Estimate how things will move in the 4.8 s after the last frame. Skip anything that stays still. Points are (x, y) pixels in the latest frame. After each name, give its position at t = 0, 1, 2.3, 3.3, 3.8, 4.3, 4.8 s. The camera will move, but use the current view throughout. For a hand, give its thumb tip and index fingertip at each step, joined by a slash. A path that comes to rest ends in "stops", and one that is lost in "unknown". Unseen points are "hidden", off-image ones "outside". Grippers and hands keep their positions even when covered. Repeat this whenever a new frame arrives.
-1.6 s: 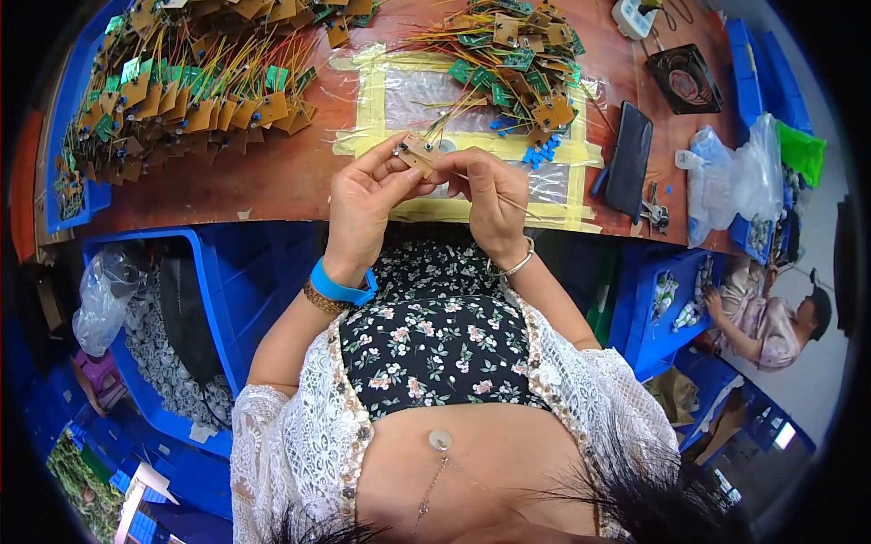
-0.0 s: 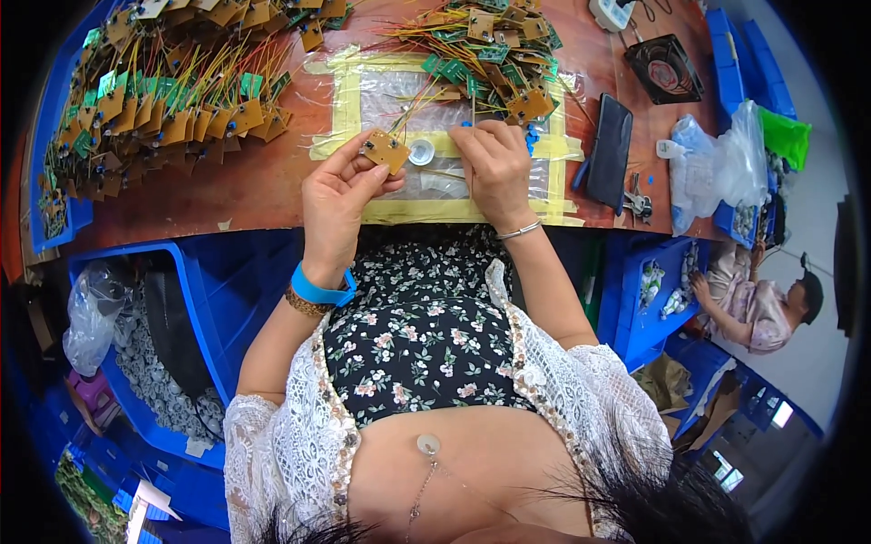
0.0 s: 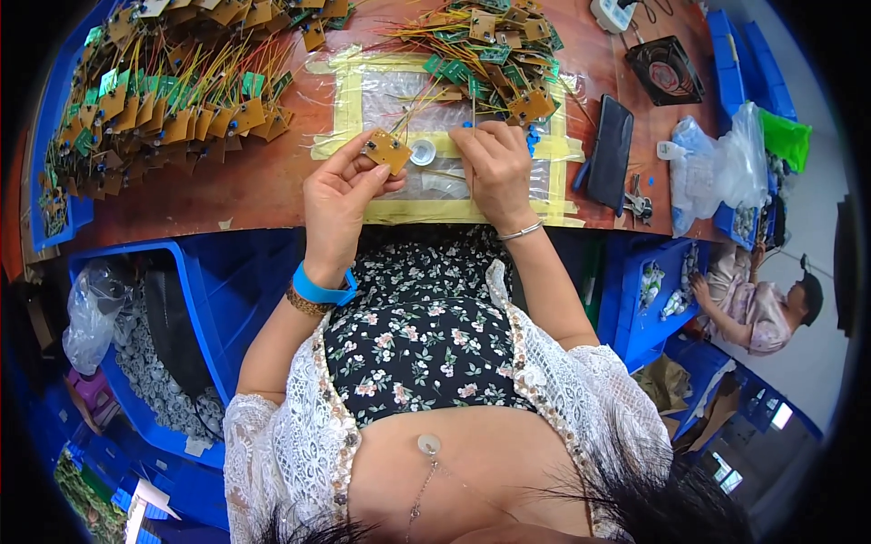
thin wooden stick: (474, 120) (451, 175) (499, 174) (540, 132) (519, 137) (480, 184) (478, 184)
brown circuit board with wired green board: (386, 151) (407, 168) (310, 25) hidden hidden hidden hidden
brown circuit board with wired green board: (532, 105) (532, 105) (532, 105) (522, 115) (458, 97) (360, 132) (366, 137)
small blue cap: (467, 125) (406, 158) hidden hidden hidden hidden hidden
left hand: (388, 166)/(380, 130) (406, 174)/(409, 141) outside (484, 130)/(480, 117) (446, 94)/(439, 83) (347, 128)/(346, 109) (365, 151)/(356, 117)
right hand: (468, 146)/(461, 132) (423, 160)/(425, 148) (463, 154)/(475, 132) (526, 102)/(541, 82) (476, 117)/(500, 91) (467, 151)/(439, 163) (459, 153)/(442, 165)

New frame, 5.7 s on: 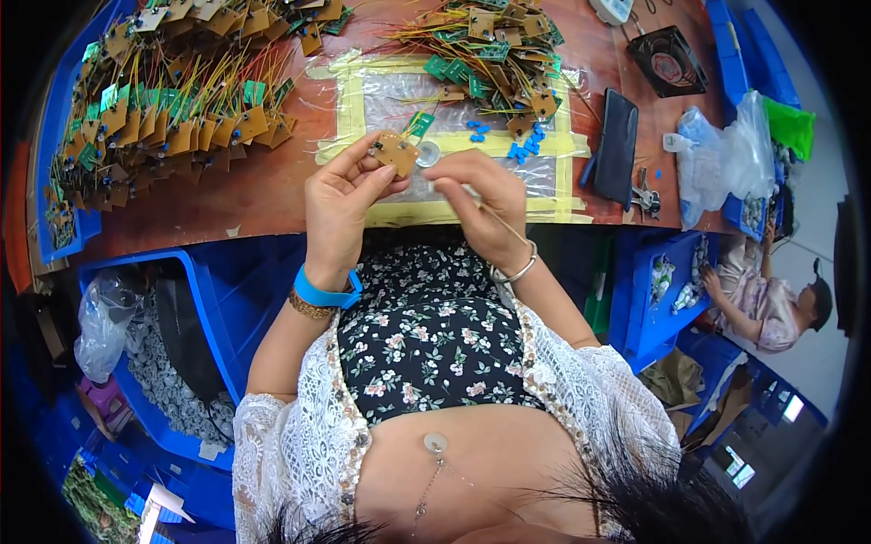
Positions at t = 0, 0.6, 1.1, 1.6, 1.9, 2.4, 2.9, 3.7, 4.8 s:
thin wooden stick: (479, 203) (484, 138) (452, 183) (455, 179) (455, 179) (492, 157) (527, 175) (544, 156) (484, 186)
brown circuit board with wired green board: (395, 154) (400, 155) (408, 167) (413, 171) (413, 171) (323, 19) hidden hidden hidden
brown circuit board with wired green board: (542, 103) (542, 103) (542, 103) (542, 103) (542, 103) (542, 103) (542, 103) (519, 98) (362, 145)
left hand: (392, 168)/(386, 133) (395, 168)/(391, 132) (409, 174)/(410, 137) (416, 178)/(418, 142) (414, 174)/(417, 142) (296, 16)/(300, 3) (342, 25)/(324, 12) (509, 106)/(510, 89) (348, 140)/(345, 119)
right hand: (441, 174)/(436, 164) (474, 130)/(472, 120) (423, 161)/(422, 148) (427, 159)/(428, 149) (426, 160)/(424, 150) (454, 142)/(461, 117) (503, 135)/(507, 123) (527, 104)/(545, 91) (468, 155)/(446, 167)

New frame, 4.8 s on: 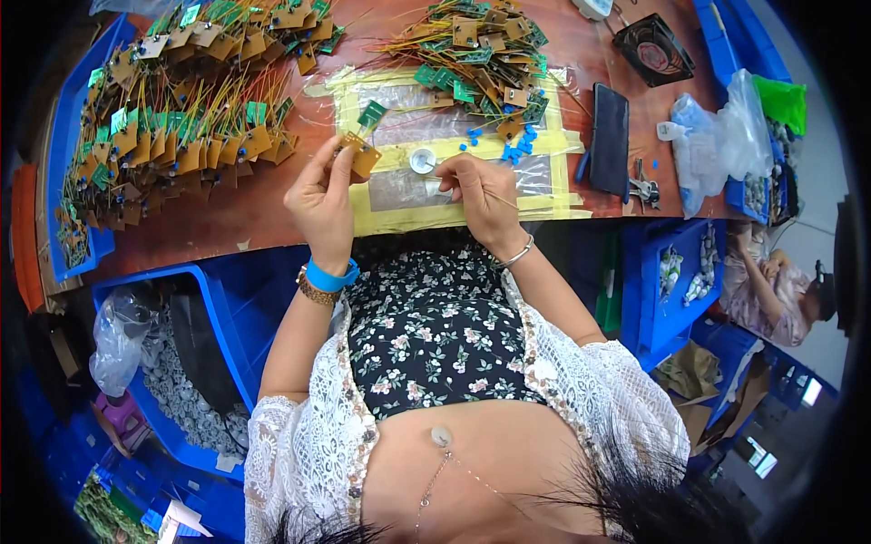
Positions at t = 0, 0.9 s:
brown circuit board with wired green board: (359, 156) (404, 163)
left hand: (346, 152)/(342, 132) (404, 179)/(394, 147)
right hand: (460, 158)/(442, 172) (448, 167)/(422, 178)

